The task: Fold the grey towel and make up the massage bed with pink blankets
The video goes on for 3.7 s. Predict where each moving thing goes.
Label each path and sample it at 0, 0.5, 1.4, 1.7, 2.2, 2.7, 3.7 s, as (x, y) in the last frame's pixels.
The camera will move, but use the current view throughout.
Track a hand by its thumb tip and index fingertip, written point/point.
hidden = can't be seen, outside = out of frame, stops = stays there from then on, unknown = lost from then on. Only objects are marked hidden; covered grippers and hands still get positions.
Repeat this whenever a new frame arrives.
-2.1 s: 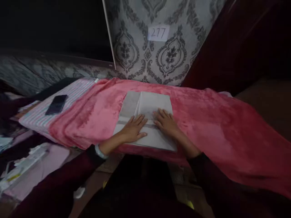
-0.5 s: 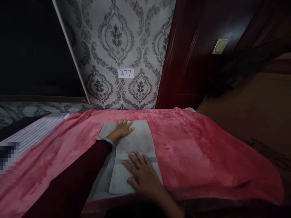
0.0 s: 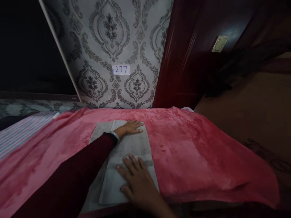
grey towel with pale stripes: (122, 154) (122, 154) (122, 154) (122, 154) (122, 154) (122, 154) (115, 154)
left hand: (142, 132)/(143, 124) (141, 128)/(140, 120) (121, 172)/(125, 154) (118, 174)/(123, 158) (104, 206)/(114, 186) (96, 203)/(113, 185) (121, 183)/(131, 168)
right hand: (120, 190)/(116, 168) (121, 189)/(117, 168) (127, 195)/(123, 174) (135, 200)/(128, 181) (153, 196)/(145, 179) (156, 191)/(145, 178) (149, 179)/(137, 173)

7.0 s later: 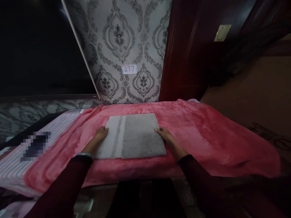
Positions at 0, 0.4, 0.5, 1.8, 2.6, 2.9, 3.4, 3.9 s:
left hand: (108, 129)/(106, 130) (127, 119)/(125, 113) (129, 122)/(128, 117) (120, 121)/(121, 118) (120, 121)/(120, 118) (121, 121)/(120, 118) (120, 120)/(120, 118) (121, 135)/(119, 128)
right hand: (154, 130)/(154, 131) (142, 116)/(144, 110) (140, 121)/(142, 115) (129, 124)/(130, 119) (126, 122)/(128, 117) (139, 119)/(143, 115) (128, 132)/(130, 123) (144, 137)/(147, 128)

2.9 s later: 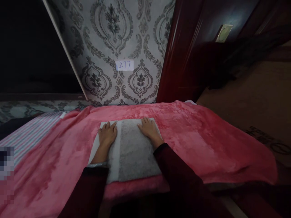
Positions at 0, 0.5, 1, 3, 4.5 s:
grey towel with pale stripes: (128, 147) (128, 147) (128, 147) (137, 155) (132, 142)
left hand: (115, 128)/(115, 123) (114, 128)/(114, 124) (117, 147)/(114, 137) (125, 122)/(121, 121) unknown
right hand: (138, 125)/(142, 119) (127, 143)/(127, 131) (145, 148)/(147, 136) (162, 164)/(160, 157) (169, 154)/(166, 140)

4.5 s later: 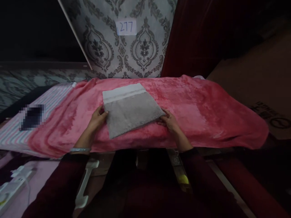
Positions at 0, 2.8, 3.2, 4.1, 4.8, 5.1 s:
right hand: (159, 118)/(159, 108) (157, 114)/(159, 114) (158, 115)/(159, 113) (157, 114)/(157, 113) (153, 118)/(155, 117) (153, 119)/(155, 115)

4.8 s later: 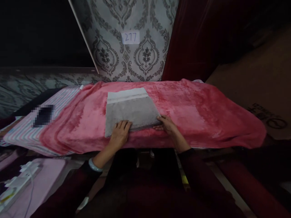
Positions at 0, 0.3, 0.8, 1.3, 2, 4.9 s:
grey towel with pale stripes: (130, 109) (131, 110) (129, 109) (129, 109) (129, 109) (130, 115)
left hand: (127, 130)/(132, 123) (126, 131)/(130, 125) (133, 133)/(135, 121) (131, 125)/(133, 120) (127, 112)/(127, 106) (108, 97)/(107, 99)
right hand: (155, 117)/(156, 117) (154, 118)/(156, 116) (149, 118)/(149, 111) (142, 120)/(142, 113) (138, 106)/(137, 101) (143, 94)/(144, 93)

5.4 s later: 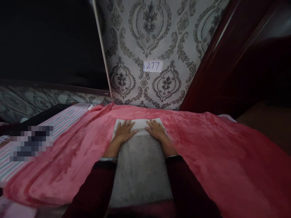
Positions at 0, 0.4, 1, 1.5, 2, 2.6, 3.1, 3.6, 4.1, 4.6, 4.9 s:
grey towel with pale stripes: (140, 154) (141, 154) (141, 153) (140, 154) (140, 154) (140, 154) (140, 154) (144, 150) (145, 152) stops
left hand: (135, 130)/(134, 123) (118, 124)/(117, 121) unknown
right hand: (146, 127)/(147, 122) (159, 123)/(160, 120) (160, 124)/(161, 123) (143, 129)/(143, 122) (151, 125)/(153, 121) (152, 125)/(153, 121) (151, 125)/(152, 120) (181, 155)/(175, 155) (182, 172)/(181, 173) (187, 168)/(181, 172) (183, 173)/(184, 176)

